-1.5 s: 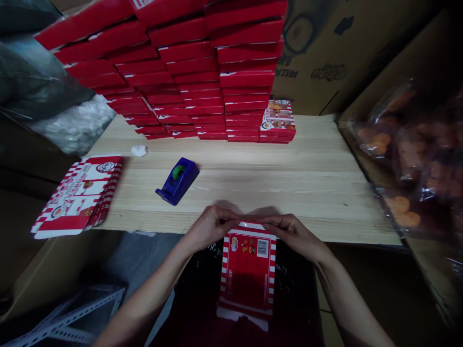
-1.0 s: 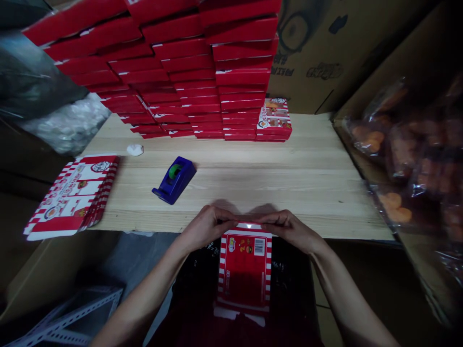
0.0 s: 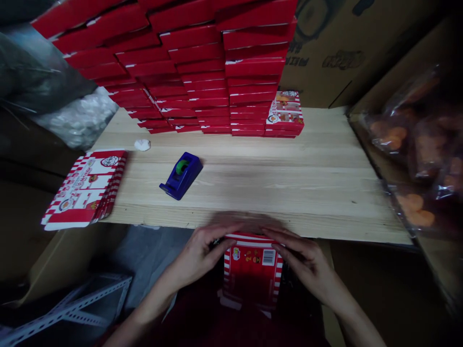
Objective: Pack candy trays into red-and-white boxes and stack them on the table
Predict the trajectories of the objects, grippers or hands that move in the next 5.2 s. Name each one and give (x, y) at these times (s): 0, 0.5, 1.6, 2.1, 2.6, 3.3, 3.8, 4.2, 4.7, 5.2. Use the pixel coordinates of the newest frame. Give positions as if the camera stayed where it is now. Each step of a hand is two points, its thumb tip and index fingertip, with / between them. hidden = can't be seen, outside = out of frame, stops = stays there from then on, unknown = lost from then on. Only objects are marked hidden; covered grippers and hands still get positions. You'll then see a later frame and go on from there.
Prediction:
red-and-white candy box: (252, 272) (250, 273) (277, 277) (278, 273) (260, 259) (247, 260) (243, 252) (236, 230) (233, 233) (232, 245)
left hand: (236, 242)/(246, 225) (232, 242)/(237, 228) (236, 277)/(258, 271) (237, 273)/(258, 268) (234, 229)/(243, 222) (172, 181)/(168, 187) (160, 187)/(163, 192) (159, 197)/(161, 196) (229, 211)/(197, 181) (218, 208)/(227, 200)
right hand: (275, 247)/(264, 229) (272, 246)/(259, 233) (285, 257)/(272, 242) (288, 258)/(270, 244) (283, 237)/(273, 226) (261, 231)/(254, 221) (266, 226)/(261, 214) (271, 220)/(264, 210) (261, 238)/(245, 226) (256, 229)/(244, 220)

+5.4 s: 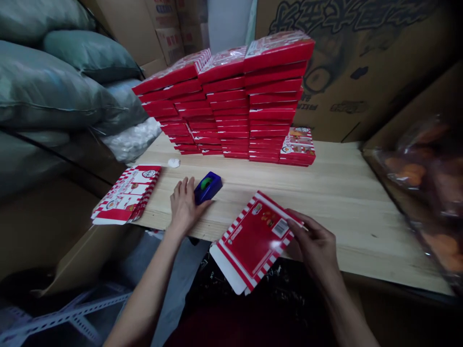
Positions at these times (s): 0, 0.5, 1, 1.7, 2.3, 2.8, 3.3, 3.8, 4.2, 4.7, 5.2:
red-and-white candy box: (255, 241) (258, 219) (264, 216) (279, 210) (259, 215) (262, 224) (270, 230) (271, 228) (268, 230) (252, 239) (253, 239)
blue tape dispenser: (207, 188) (195, 184) stops
clear-wrapped candy tray: (444, 251) (444, 251) (444, 251) outside (184, 212) (202, 232) (213, 226) (221, 225) (220, 223) (224, 223) (235, 208)
left hand: (212, 200)/(198, 180) (235, 206)/(233, 194) (256, 211)/(251, 197) (301, 218)/(291, 188) (180, 220)/(172, 212) (192, 228)/(190, 216) (204, 220)/(196, 204) (214, 221)/(207, 209) (210, 211)/(204, 202) (222, 217)/(220, 200) (238, 220)/(242, 206)
right hand: (287, 221)/(287, 211) (288, 207)/(288, 201) (300, 204)/(299, 198) outside (274, 249)/(255, 201) (272, 246)/(243, 208) (271, 250)/(249, 213) (267, 249)/(250, 212) (263, 253)/(250, 212) (244, 259)/(246, 215) (242, 262)/(259, 211)

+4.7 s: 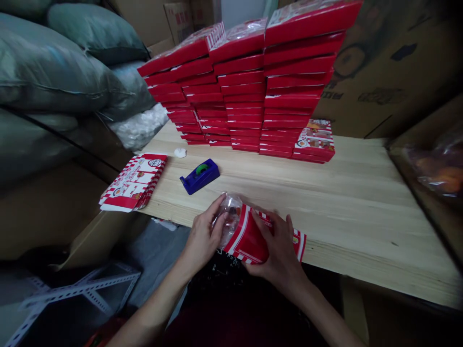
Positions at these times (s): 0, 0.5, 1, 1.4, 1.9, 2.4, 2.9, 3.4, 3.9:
red-and-white candy box: (259, 237) (260, 238) (248, 281) (256, 285) (254, 279) (258, 282) stops
clear-wrapped candy tray: (230, 218) (242, 204) hidden hidden hidden hidden hidden hidden hidden
left hand: (228, 212)/(226, 194) (246, 216)/(250, 202) (253, 234)/(260, 235) (271, 252)/(279, 255) (239, 245)/(245, 238) (243, 249)/(249, 238) (246, 249)/(255, 240) (248, 249)/(255, 238) (248, 249)/(246, 235)
right hand: (248, 255)/(253, 211) (246, 259)/(268, 208) (260, 270)/(262, 243) (274, 257)/(279, 232) (274, 254)/(268, 243) (271, 258)/(267, 267) (271, 260)/(263, 262) (259, 257)/(244, 243) (257, 250)/(240, 240)

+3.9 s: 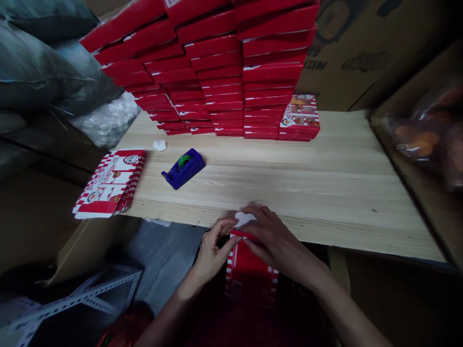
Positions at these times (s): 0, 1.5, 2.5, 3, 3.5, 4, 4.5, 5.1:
left hand: (240, 238)/(237, 224) (238, 223)/(236, 233) (247, 232)/(254, 229) (251, 223)/(259, 221) (251, 227)/(257, 232) (248, 226)/(253, 229) (240, 235)/(255, 229) (241, 245)/(254, 240)
right hand: (249, 238)/(230, 231) (279, 233)/(272, 231) (283, 238)/(271, 235) (269, 228)/(265, 225) (275, 234)/(268, 229) (268, 226)/(264, 228) (285, 245)/(269, 233) (286, 260)/(268, 245)

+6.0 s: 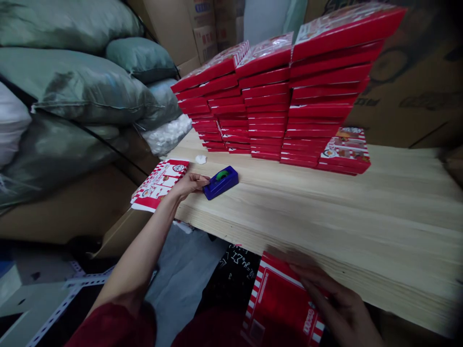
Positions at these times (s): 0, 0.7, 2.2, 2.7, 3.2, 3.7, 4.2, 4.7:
red-and-white candy box: (284, 303) hidden (435, 173) (382, 151) (354, 139) stops
red-and-white candy box: (158, 184) (158, 184) (158, 184) (195, 199) (226, 213) (272, 260) (280, 289) (298, 290)
left hand: (214, 184)/(209, 185) (212, 196)/(211, 196) (233, 185)/(225, 160) unknown

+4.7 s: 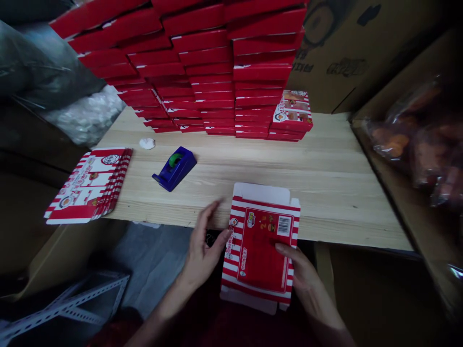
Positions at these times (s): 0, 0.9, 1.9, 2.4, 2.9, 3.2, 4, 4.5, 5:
red-and-white candy box: (260, 247) (248, 243) (243, 252) (239, 254) (243, 259) (243, 259) (247, 259) (243, 263) (241, 260)
left hand: (228, 229)/(221, 204) (237, 247)/(243, 239) (219, 210)/(225, 210) (223, 204)/(225, 204) (231, 208)/(233, 199) (231, 208)/(235, 199) (238, 212)/(243, 205) (248, 215)/(243, 219) (250, 212)/(256, 212)
right hand: (270, 244)/(262, 235) (271, 242)/(262, 228) (271, 221)/(268, 205) (262, 212)/(265, 216) (263, 215)/(256, 201) (263, 214)/(259, 207) (264, 215)/(255, 207) (255, 215)/(248, 214) (261, 224)/(253, 203)

